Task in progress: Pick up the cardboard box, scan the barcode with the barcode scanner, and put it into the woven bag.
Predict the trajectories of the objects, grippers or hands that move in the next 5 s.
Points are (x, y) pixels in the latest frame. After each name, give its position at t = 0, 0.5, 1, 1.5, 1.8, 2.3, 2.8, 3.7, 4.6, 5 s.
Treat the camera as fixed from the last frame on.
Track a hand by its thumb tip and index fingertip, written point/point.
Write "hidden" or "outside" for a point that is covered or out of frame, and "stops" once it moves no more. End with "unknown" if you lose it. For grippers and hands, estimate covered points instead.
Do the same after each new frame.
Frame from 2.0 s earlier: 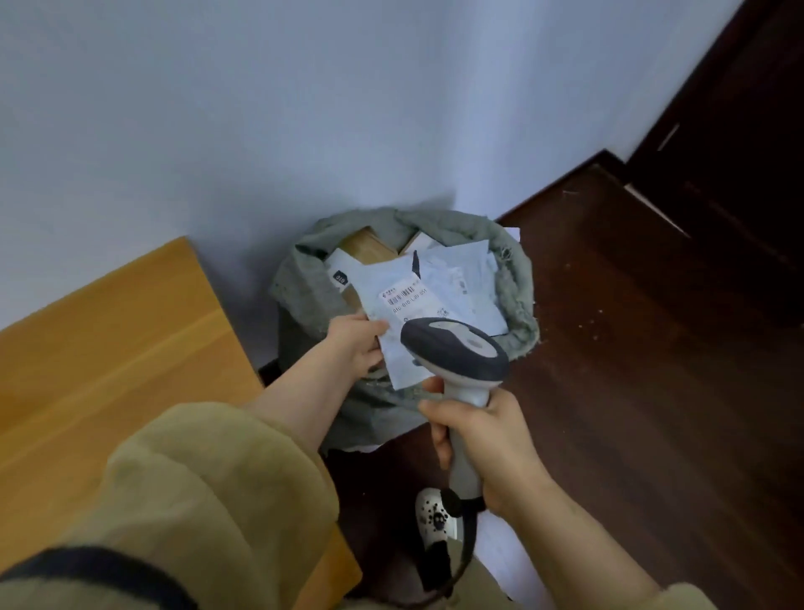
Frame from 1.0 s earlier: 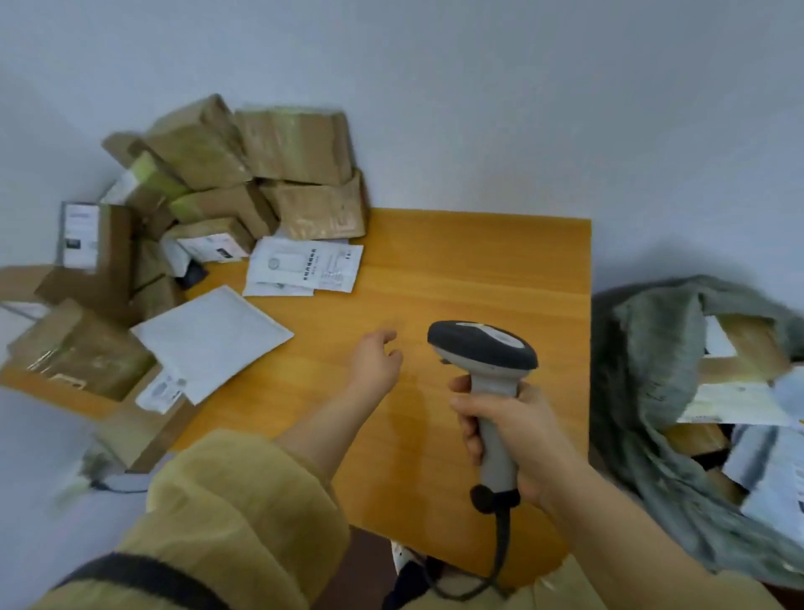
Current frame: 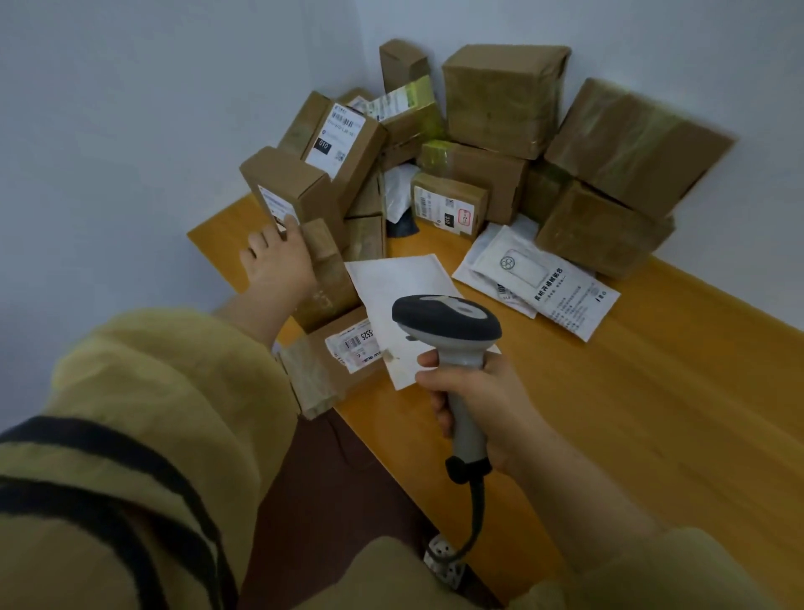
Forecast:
gray and black barcode scanner: (457, 358) (570, 414) outside outside outside (760, 580) outside outside outside outside
taped cardboard box with small yellowish label: (314, 274) (386, 282) (630, 491) (638, 508) (620, 492) (631, 501) (763, 461) outside outside outside
left hand: (304, 281)/(285, 218) (373, 325)/(363, 256) (573, 534)/(623, 511) (621, 472)/(606, 410) (663, 474)/(642, 404) (591, 419)/(562, 418) (665, 427)/(633, 394) (771, 420)/(715, 380) outside outside
right hand: (416, 375)/(417, 366) (513, 430)/(514, 420) outside (715, 607)/(712, 603) (692, 591)/outside (706, 550)/(699, 535) outside outside outside outside

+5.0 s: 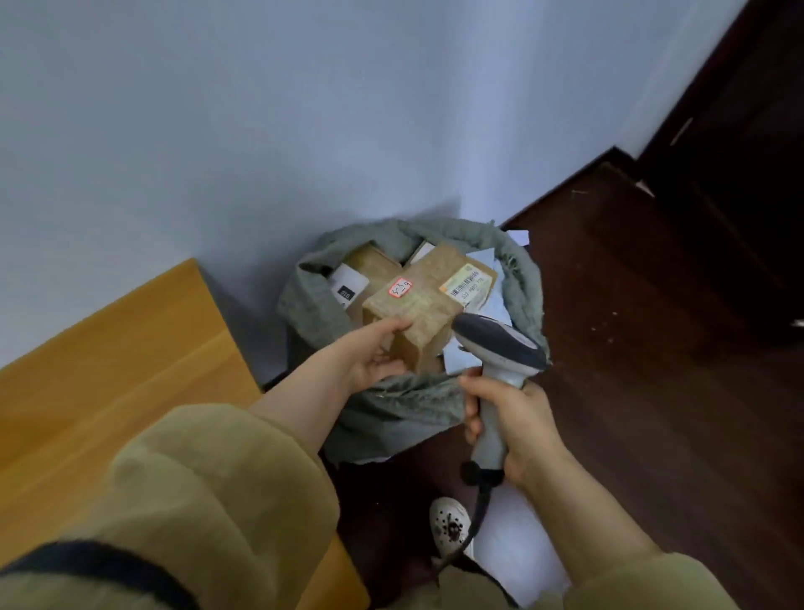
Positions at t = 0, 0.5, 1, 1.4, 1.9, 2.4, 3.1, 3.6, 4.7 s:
gray and black barcode scanner: (499, 380) (510, 385) (335, 436) outside outside outside outside outside outside
taped cardboard box with small yellowish label: (428, 302) (460, 294) (456, 301) stops
left hand: (417, 325)/(409, 336) (460, 317)/(451, 329) (285, 385)/(265, 343) outside outside outside unknown
right hand: (455, 382)/(461, 388) (474, 388)/(481, 393) (296, 452)/(306, 462) outside outside outside outside outside outside

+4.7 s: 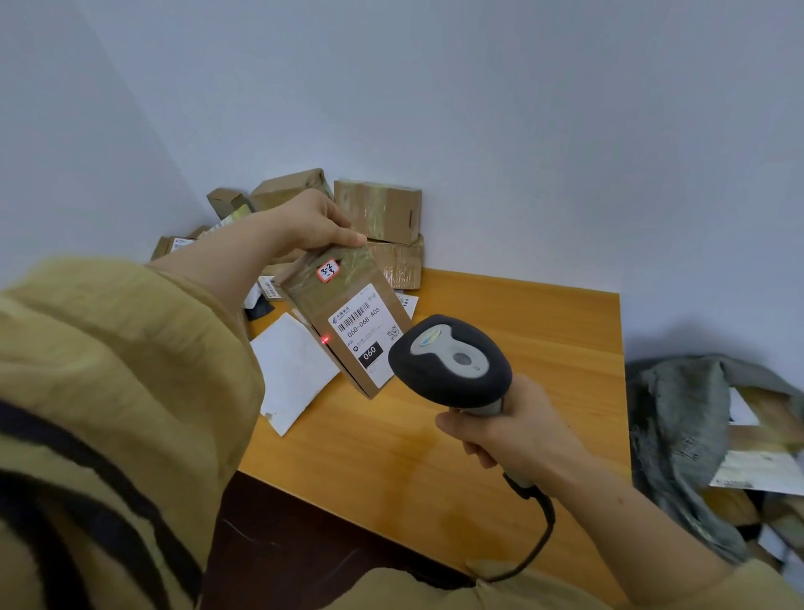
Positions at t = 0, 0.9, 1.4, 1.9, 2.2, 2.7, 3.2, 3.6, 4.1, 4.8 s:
gray and black barcode scanner: (471, 392) (478, 392) (766, 497) outside outside outside outside outside outside outside
cardboard box with white 060 label and red sticker: (348, 314) (372, 310) (612, 364) outside outside outside outside outside outside outside
gray-green woven bag: (719, 453) (719, 453) (719, 453) (719, 453) (719, 453) (719, 453) outside outside (789, 482) (788, 444)
left hand: (366, 240)/(360, 244) (389, 244)/(380, 246) (562, 332)/(546, 334) outside outside outside outside outside (780, 385)/(741, 354) (770, 292)/(782, 298)
right hand: (436, 415)/(452, 411) (446, 412)/(453, 396) (694, 475)/(697, 475) outside outside outside outside outside outside outside

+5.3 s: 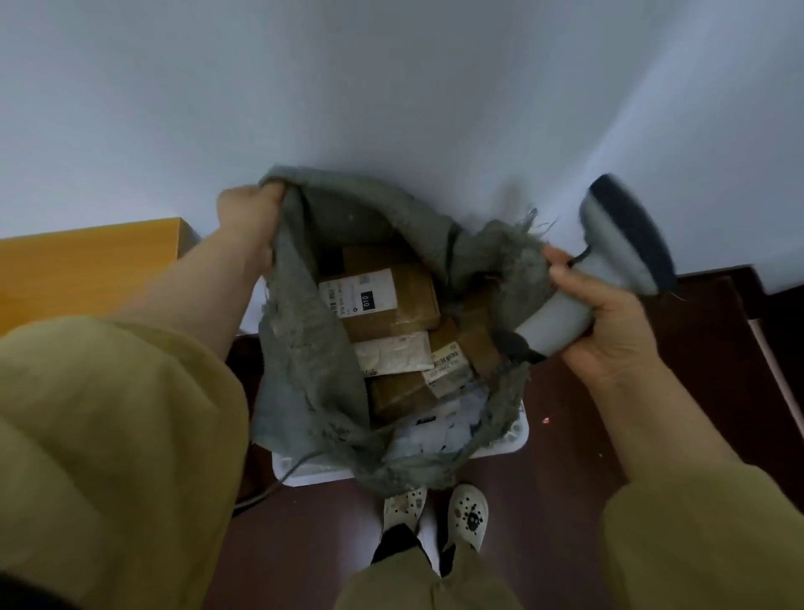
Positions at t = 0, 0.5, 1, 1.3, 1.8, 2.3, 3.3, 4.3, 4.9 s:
gray and black barcode scanner: (594, 277) (585, 352) (478, 555) outside outside outside outside outside outside
gray-green woven bag: (392, 333) (400, 366) (385, 376) stops
left hand: (291, 184)/(289, 198) (247, 318)/(226, 241) (268, 466)/(263, 386) outside/(36, 566) outside outside outside outside outside
right hand: (547, 274)/(551, 253) (542, 357)/(567, 339) (424, 550)/(425, 533) outside outside outside outside outside unknown

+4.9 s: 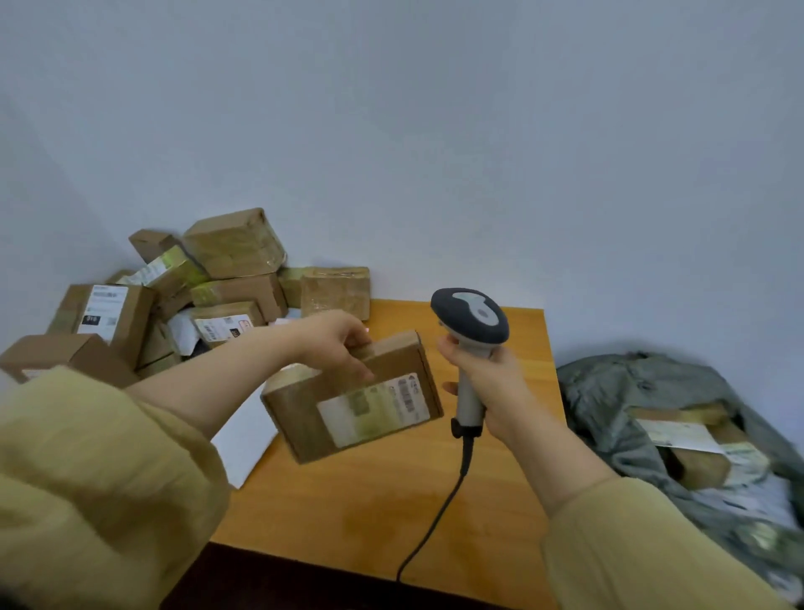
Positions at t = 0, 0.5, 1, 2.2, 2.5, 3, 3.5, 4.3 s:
gray and black barcode scanner: (472, 350) (460, 378) (463, 378) (577, 412) (693, 453) outside outside (736, 420)
flat cardboard box with yellow-stained white label: (353, 397) (361, 342) (366, 338) (458, 356) (579, 388) outside (797, 463) (674, 442)
gray-green woven bag: (685, 453) (685, 453) (685, 453) (685, 453) (685, 453) (685, 453) (685, 453) (702, 441)
left hand: (375, 379)/(374, 358) (344, 328)/(324, 323) (351, 324)/(336, 319) (426, 342)/(423, 352) (546, 372)/(543, 382) (668, 444)/(643, 452) (637, 441)/(599, 462) (638, 460)/(618, 452)
right hand: (435, 342)/(446, 337) (422, 397)/(428, 387) (426, 398)/(436, 392) (532, 402)/(551, 394) (640, 441)/(662, 443) outside outside (717, 431)/(724, 432)

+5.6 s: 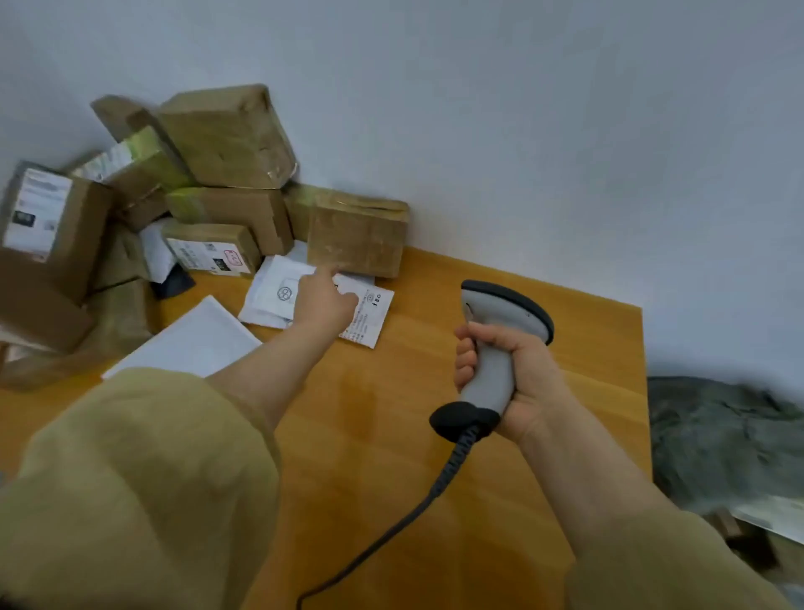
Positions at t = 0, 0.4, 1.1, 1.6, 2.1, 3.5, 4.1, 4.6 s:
gray and black barcode scanner: (499, 350) (439, 221) (496, 287) (689, 435) outside outside outside outside
taped cardboard box with large white and orange label: (358, 234) (372, 242) (419, 292) (453, 350) (453, 410) (347, 260) (366, 252) (598, 365)
left hand: (349, 290)/(333, 268) (319, 194)/(307, 202) (344, 232)/(351, 251) (469, 448)/(422, 389) (533, 545)/(476, 441) (343, 418)/(306, 343) (382, 407)/(340, 328) (681, 549)/(648, 489)
right hand: (458, 336)/(453, 336) (407, 216)/(413, 220) (474, 257)/(472, 272) (679, 408)/(630, 382) (792, 572)/(747, 506) outside outside outside

